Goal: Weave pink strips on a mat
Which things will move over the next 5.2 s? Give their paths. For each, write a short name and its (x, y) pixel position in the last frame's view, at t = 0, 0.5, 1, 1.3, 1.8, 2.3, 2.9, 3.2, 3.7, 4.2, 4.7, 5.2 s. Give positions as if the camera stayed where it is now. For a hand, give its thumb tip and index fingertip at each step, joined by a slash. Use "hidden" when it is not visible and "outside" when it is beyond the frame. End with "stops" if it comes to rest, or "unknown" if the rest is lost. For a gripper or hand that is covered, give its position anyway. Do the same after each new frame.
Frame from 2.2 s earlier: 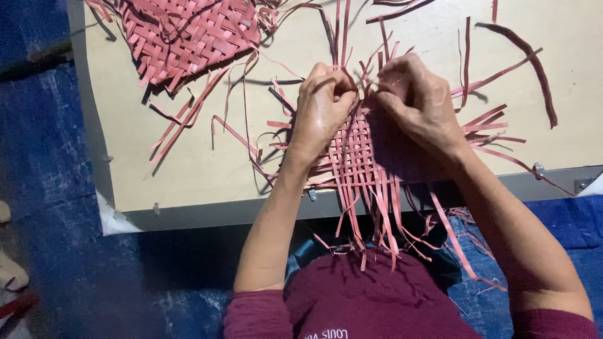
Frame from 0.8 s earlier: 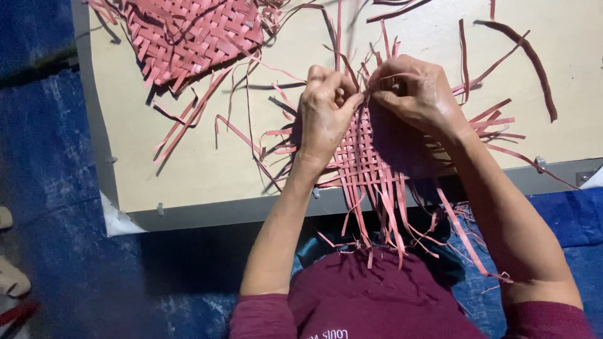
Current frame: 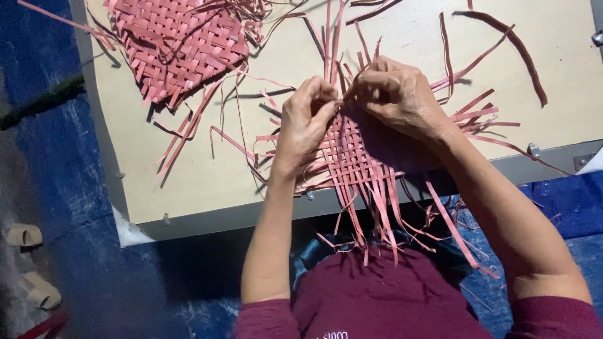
partly woven pink mat with long loose strip ends: (360, 146) (367, 141) (369, 140) (369, 140) (371, 141) (369, 144) (368, 144) (369, 147) (365, 147) stops
left hand: (332, 101)/(333, 103) (354, 125)/(338, 88) (359, 126)/(349, 97) (360, 127)/(349, 105) (362, 126)/(351, 107) (351, 144)/(323, 114) (354, 142)/(333, 117) (353, 144)/(333, 120) (354, 144)/(334, 109) (355, 143)/(338, 112) (343, 140)/(334, 109) (324, 108)/(321, 102)
right hand: (357, 100)/(354, 94) (393, 100)/(385, 84) (387, 112)/(379, 92) (382, 112)/(377, 97) (385, 110)/(381, 97) (381, 115)/(378, 102) (383, 114)/(382, 101) (389, 123)/(385, 101) (375, 127)/(370, 103) (364, 125)/(366, 108) (369, 120)/(352, 101) (362, 121)/(336, 104)

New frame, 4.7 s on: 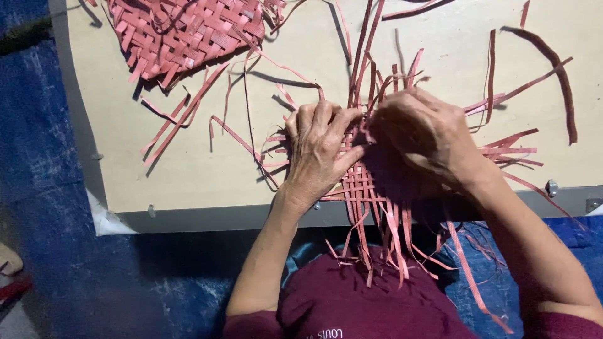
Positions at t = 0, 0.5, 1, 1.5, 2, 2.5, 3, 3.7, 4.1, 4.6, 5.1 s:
left hand: (361, 147)/(359, 113) (344, 107)/(342, 100) (356, 107)/(351, 107) (347, 115)/(355, 111) (355, 132)/(360, 103) (354, 137)/(354, 109) (358, 140)/(355, 120) (312, 142)/(328, 116) (343, 177)/(325, 134) (340, 165)/(325, 126) (361, 174)/(342, 123)
right hand: (394, 128)/(381, 106) (384, 127)/(360, 106) (373, 124)/(370, 119) (377, 120)/(369, 107) (387, 140)/(396, 101) (392, 140)/(389, 104) (388, 130)/(395, 107) (379, 133)/(357, 118) (376, 129)/(361, 111) (391, 124)/(364, 107) (395, 129)/(364, 106)

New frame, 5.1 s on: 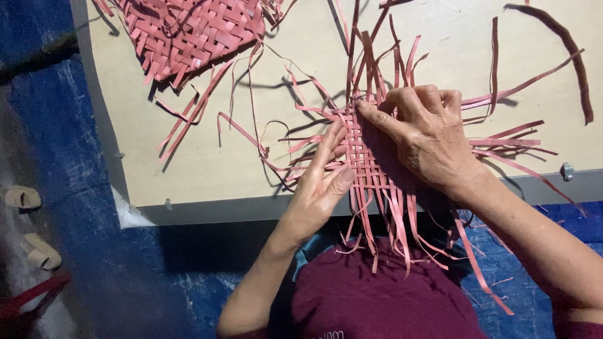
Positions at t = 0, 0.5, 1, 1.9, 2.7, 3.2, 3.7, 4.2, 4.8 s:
left hand: (352, 171)/(336, 120) (343, 152)/(322, 112) (338, 134)/(328, 97) (336, 142)/(342, 113) (334, 153)/(337, 130) (353, 127)/(353, 94) (353, 126)/(354, 93) (352, 126)/(357, 101) (335, 106)/(322, 83)
right hand: (394, 125)/(360, 102) (376, 126)/(354, 103) (376, 120)/(356, 98) (392, 113)/(361, 92) (385, 113)/(363, 96) (380, 118)/(385, 94) (378, 121)/(379, 91) (378, 117)/(361, 89) (381, 116)/(367, 95)

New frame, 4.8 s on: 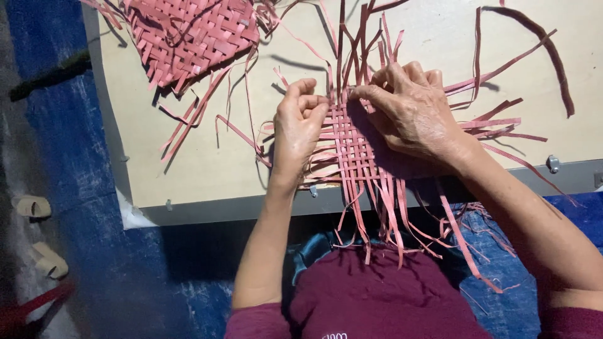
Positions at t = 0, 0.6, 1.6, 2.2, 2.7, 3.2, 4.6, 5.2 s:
left hand: (326, 102)/(315, 82) (334, 100)/(331, 97) (339, 188)/(334, 195) (350, 244)/(345, 250) (334, 177)/(319, 143) (341, 173)/(334, 135) (331, 129)/(324, 112) (333, 116)/(330, 116)

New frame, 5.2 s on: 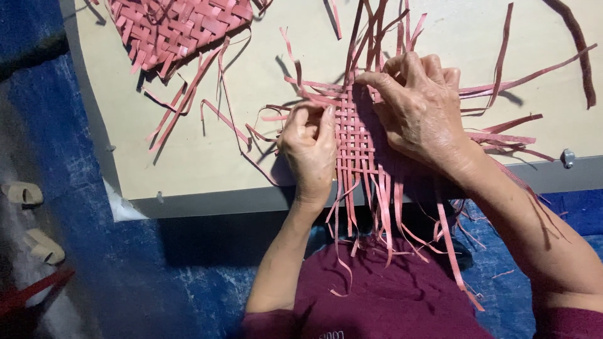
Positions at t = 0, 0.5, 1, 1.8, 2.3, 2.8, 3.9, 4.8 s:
partly woven pink mat with long loose strip ends: (381, 131) (377, 134) (377, 134) (368, 132) (379, 135) (381, 136) (384, 135) (392, 135)
left hand: (330, 109)/(327, 109) (332, 100)/(318, 91) (311, 103)/(310, 90) (317, 104)/(317, 101) (327, 114)/(323, 113) (333, 110)/(333, 104) (342, 109)/(329, 109) (331, 138)/(344, 117)
right hand: (380, 102)/(361, 75) (381, 104)/(360, 77) (378, 105)/(359, 81) (432, 81)/(409, 66) (343, 110)/(334, 100) (351, 111)/(348, 122) (354, 96)/(343, 88) (352, 86)/(353, 83)

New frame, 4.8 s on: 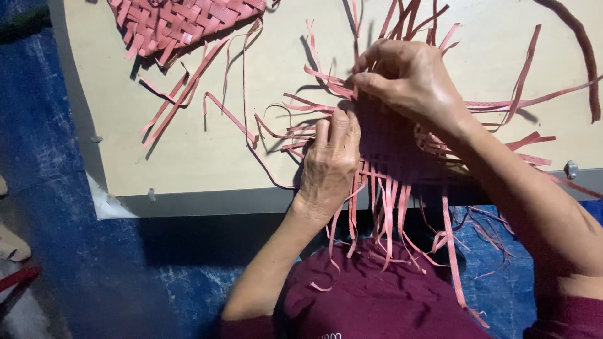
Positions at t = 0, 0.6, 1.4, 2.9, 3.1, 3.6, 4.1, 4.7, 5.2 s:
partly woven pink mat with long loose strip ends: (396, 131) (399, 133) (400, 129) (399, 116) (396, 114) (392, 119) (398, 125) stops
left hand: (334, 131)/(349, 110) (357, 212)/(345, 185) (356, 225)/(356, 195) (348, 143)/(352, 118) (333, 146)/(340, 126) (340, 169)/(342, 132) (349, 170)/(361, 132) (311, 85)/(293, 87) (362, 96)/(359, 59)
right hand: (358, 80)/(359, 76) (362, 71)/(362, 72) (360, 77)/(366, 73) (361, 130)/(349, 93) (361, 128)/(350, 95) (368, 120)/(351, 98) (375, 126)/(357, 104) (386, 122)/(358, 103) (370, 127)/(367, 120)

